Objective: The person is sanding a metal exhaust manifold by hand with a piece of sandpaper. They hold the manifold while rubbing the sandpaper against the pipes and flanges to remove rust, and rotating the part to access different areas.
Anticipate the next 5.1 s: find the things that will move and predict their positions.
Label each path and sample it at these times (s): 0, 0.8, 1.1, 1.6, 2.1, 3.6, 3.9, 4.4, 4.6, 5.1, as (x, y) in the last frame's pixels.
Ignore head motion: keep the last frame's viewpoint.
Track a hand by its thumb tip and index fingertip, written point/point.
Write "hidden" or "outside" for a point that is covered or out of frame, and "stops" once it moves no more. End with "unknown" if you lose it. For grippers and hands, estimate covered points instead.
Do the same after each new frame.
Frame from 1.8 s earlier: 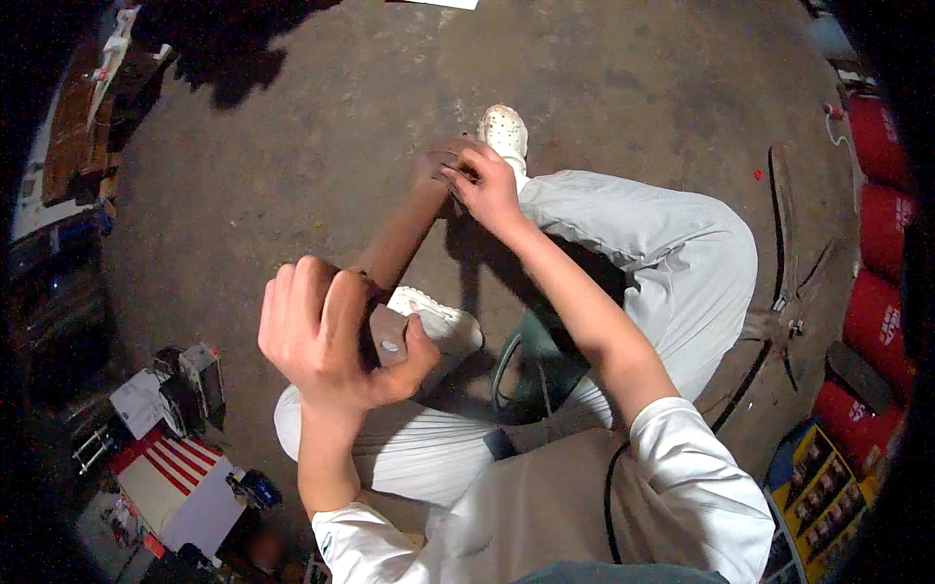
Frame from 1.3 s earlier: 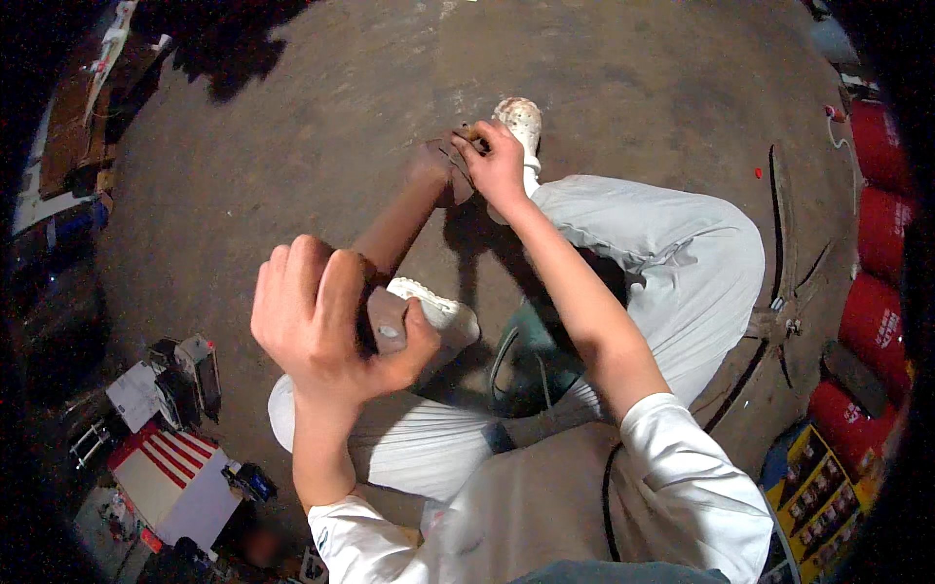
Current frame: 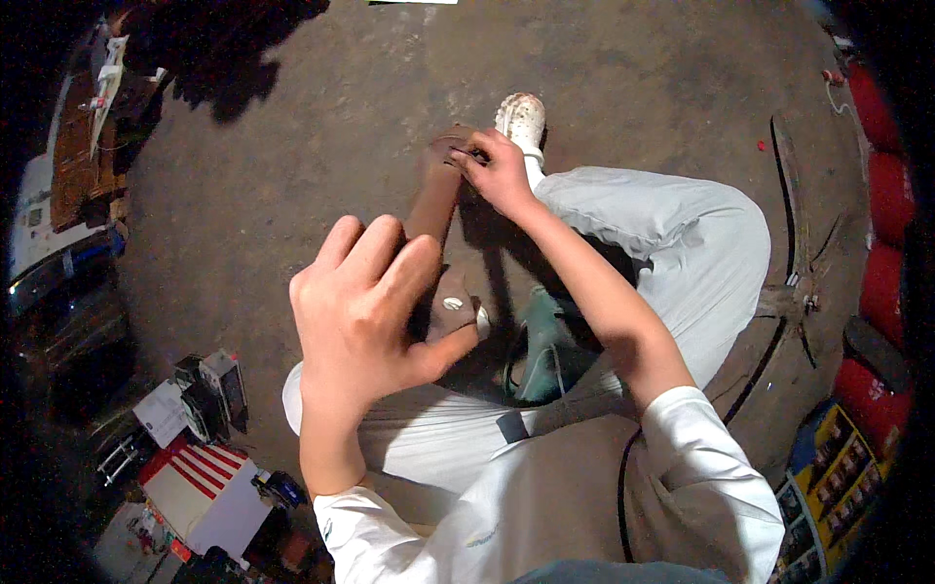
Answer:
rusty metal exhaust manifold pipe: (431, 219) (438, 214) (434, 213) (431, 211) (431, 202) (413, 205) (464, 170) (505, 139) (539, 133) (497, 152)
folded piece of sandpaper: (467, 153) (477, 156) (474, 158) (468, 156) (473, 157) (485, 140) (473, 148) (472, 143) (475, 140) (463, 145)
left hand: (441, 315)/(411, 264) (442, 298)/(405, 254) (438, 297)/(402, 256) (431, 296)/(395, 256) (429, 308)/(393, 257) (426, 267)/(363, 261) (485, 217)/(430, 190) (513, 183)/(467, 157) (537, 165)/(491, 144) (466, 155)/(408, 148)
right hand: (454, 151)/(469, 145) (464, 148)/(479, 143) (460, 153)/(474, 145) (464, 146)/(475, 140) (463, 147)/(478, 146) (467, 135)/(481, 142) (459, 139)/(476, 138) (459, 129)/(478, 135) (463, 124)/(477, 127) (454, 133)/(469, 135)

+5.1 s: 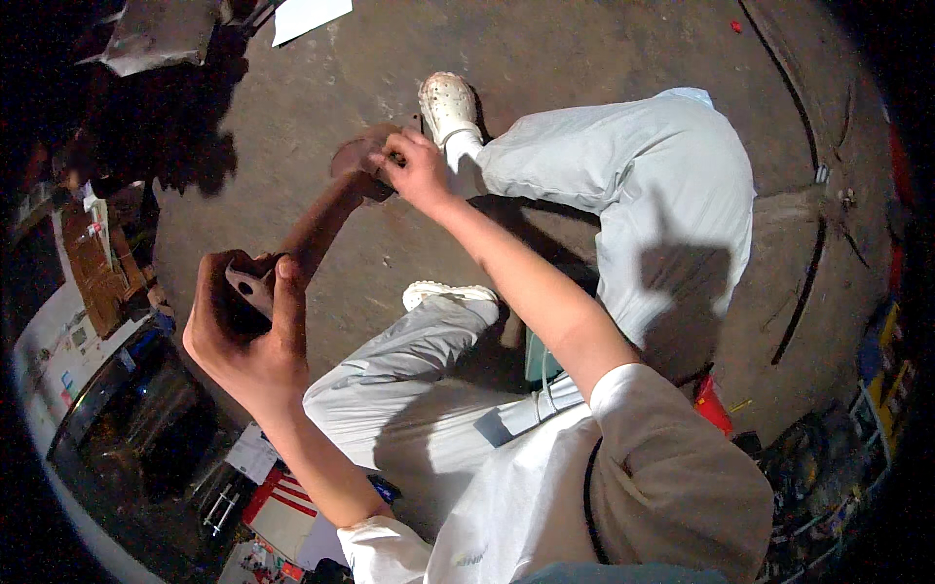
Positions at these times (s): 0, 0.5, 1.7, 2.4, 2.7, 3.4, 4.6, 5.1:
rusty metal exhaust manifold pipe: (321, 222) (305, 259) (322, 340) (322, 353) (308, 347) (307, 343) (315, 343) (312, 350)
folded piece of sandpaper: (389, 159) (368, 140) (376, 193) (367, 195) (365, 190) (357, 178) (360, 161) (389, 153)
left hand: (285, 250)/(250, 264) (262, 308)/(250, 326) (333, 376)/(324, 383) (340, 380)/(328, 385) (326, 374)/(320, 384) (322, 367)/(315, 377) (331, 371)/(327, 384) (327, 371)/(320, 381)
right hand: (375, 152)/(390, 147) (356, 148)/(364, 135) (366, 196)/(371, 181) (359, 206)/(350, 191) (361, 199)/(352, 187) (353, 189)/(348, 173) (350, 166)/(357, 152) (396, 161)/(383, 136)

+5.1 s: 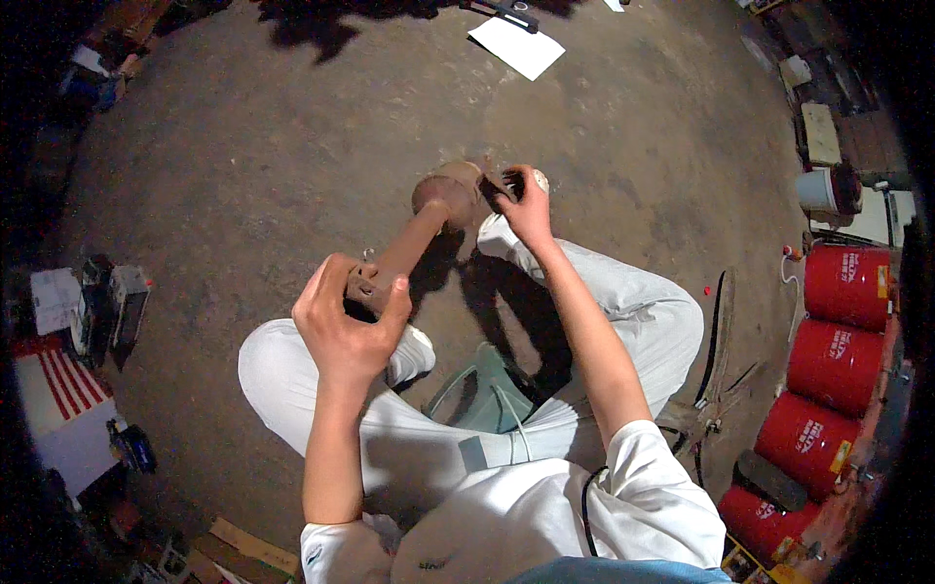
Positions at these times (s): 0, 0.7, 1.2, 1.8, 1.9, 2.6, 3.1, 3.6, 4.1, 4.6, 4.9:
folded piece of sandpaper: (500, 185) (470, 200) (472, 188) (473, 204) (474, 199) (454, 193) (447, 200) (443, 212) (446, 192) (444, 207) (446, 189)
left hand: (398, 277)/(364, 280) (389, 265)/(357, 273) (399, 269)/(362, 276) (391, 270)/(358, 275) (378, 268)/(349, 278) (337, 276)/(325, 307) (335, 277)/(322, 305) (356, 280)/(331, 297) (391, 331)/(371, 295) (384, 315)/(352, 291) (390, 313)/(360, 289)
right hand: (498, 195)/(510, 173) (477, 238)/(461, 197) (463, 199)/(473, 176) (461, 201)/(470, 191) (462, 198)/(470, 188) (454, 196)/(452, 180) (443, 209)/(442, 189) (447, 214)/(445, 195) (450, 197)/(448, 182) (447, 209)/(442, 189) (448, 194)/(446, 176)

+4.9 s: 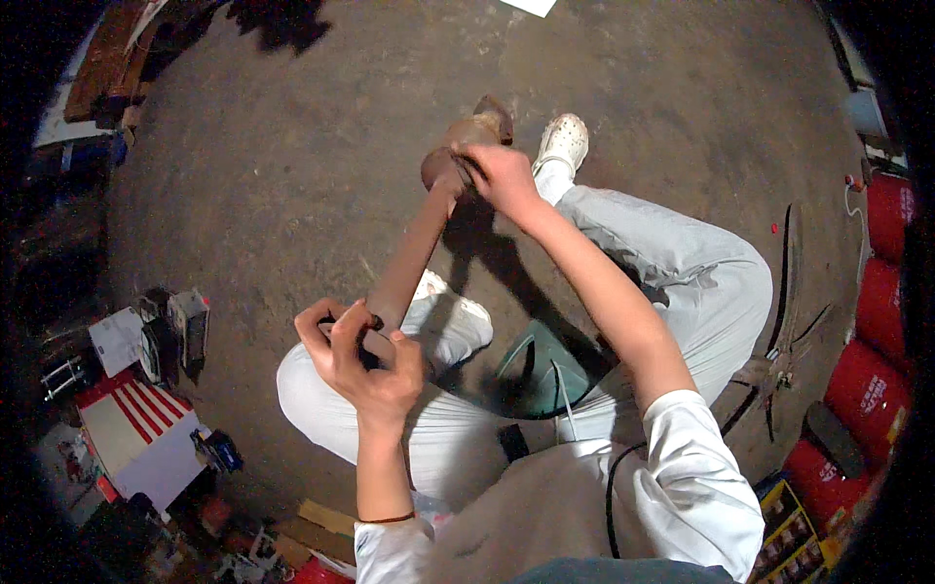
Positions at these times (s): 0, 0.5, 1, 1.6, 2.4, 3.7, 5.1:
folded piece of sandpaper: (463, 162) (466, 178) (470, 172) (460, 152) (465, 120) (466, 138) (505, 134)
left hand: (403, 329)/(366, 312) (400, 326)/(364, 309) (414, 336)/(394, 312) (429, 335)/(412, 311) (440, 339)/(418, 332) (416, 355)/(377, 350) (404, 338)/(359, 333)
right hand: (467, 167)/(459, 148) (463, 172)/(455, 156) (475, 174)/(461, 159) (472, 150)/(459, 137) (456, 123)/(450, 114) (472, 143)/(454, 131) (499, 142)/(490, 130)

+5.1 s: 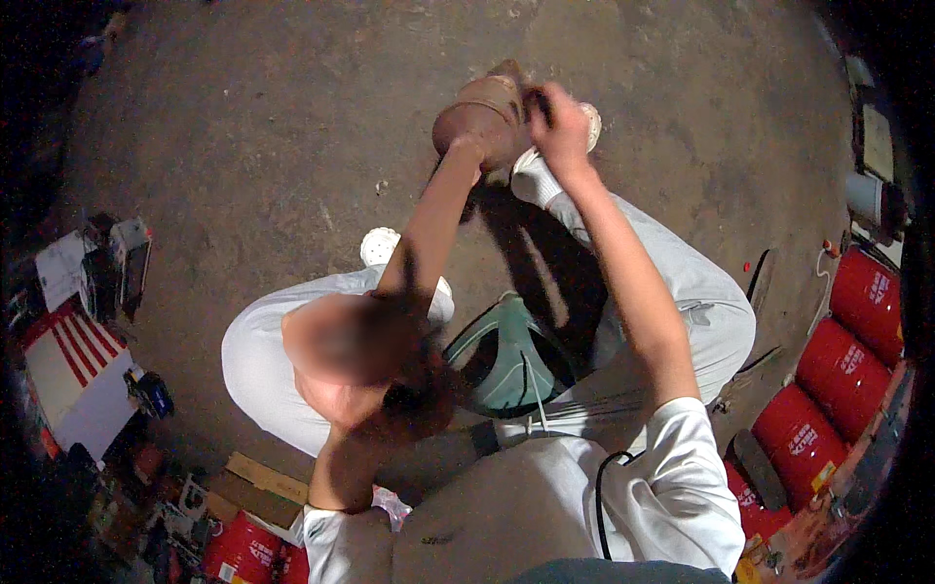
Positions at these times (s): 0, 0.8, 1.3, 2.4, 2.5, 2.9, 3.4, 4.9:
rusty metal exhaust manifold pipe: (435, 219) (424, 214) (416, 215) (437, 217) (446, 213) (447, 209) (439, 205) (426, 171)
folded piece of sandpaper: (535, 105) (525, 112) (544, 87) (502, 125) (502, 121) (503, 101) (514, 93) (482, 99)
left hand: (392, 325)/(334, 310) (441, 305)/(366, 281) (407, 311)/(356, 291) (465, 318)/(406, 300) (461, 318)/(412, 297) (467, 304)/(409, 281) (451, 303)/(393, 272) (437, 284)/(405, 245)
right hand: (524, 112)/(520, 96) (524, 113)/(527, 99) (527, 93)/(534, 83) (500, 132)/(497, 104) (502, 130)/(492, 97) (498, 107)/(496, 79) (497, 95)/(502, 74) (483, 92)/(490, 81)

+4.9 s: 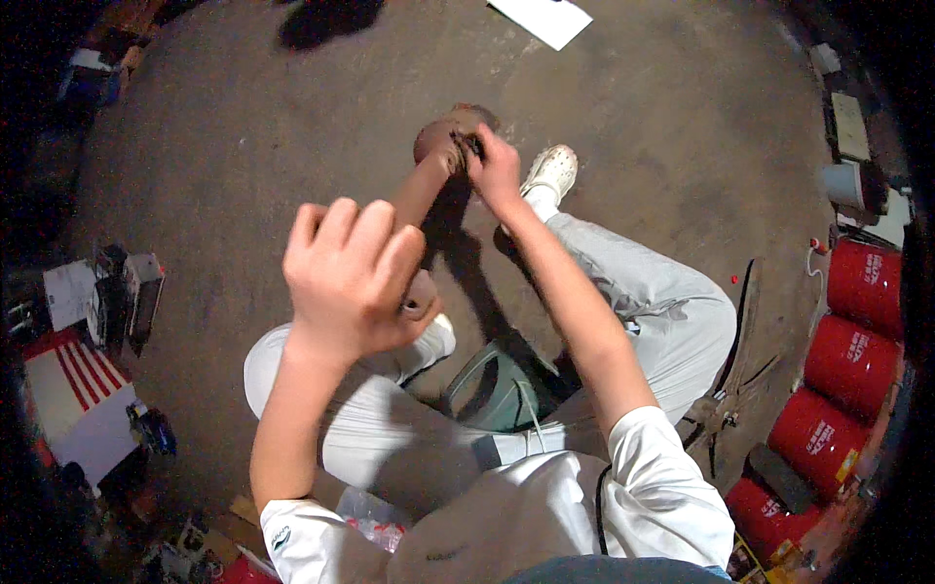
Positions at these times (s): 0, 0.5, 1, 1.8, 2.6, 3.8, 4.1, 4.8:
rusty metal exhaust manifold pipe: (419, 191) (413, 186) (411, 198) (417, 198) (410, 185) (385, 154) (421, 162) (409, 160)
folded piece of sandpaper: (467, 146) (470, 152) (465, 163) (464, 99) (433, 107) (440, 144) (445, 104) (433, 106)
left hand: (430, 282)/(404, 245) (439, 272)/(391, 234) (420, 266)/(391, 244) (427, 259)/(390, 243) (411, 269)/(381, 204) (374, 195)/(329, 150) (403, 211)/(364, 163) (404, 202)/(362, 162)
right hand: (468, 140)/(473, 129) (462, 146)/(468, 137) (467, 152)/(472, 143) (459, 102)/(466, 96) (425, 107)/(433, 96) (442, 138)/(448, 128) (440, 107)/(446, 97) (429, 107)/(437, 95)

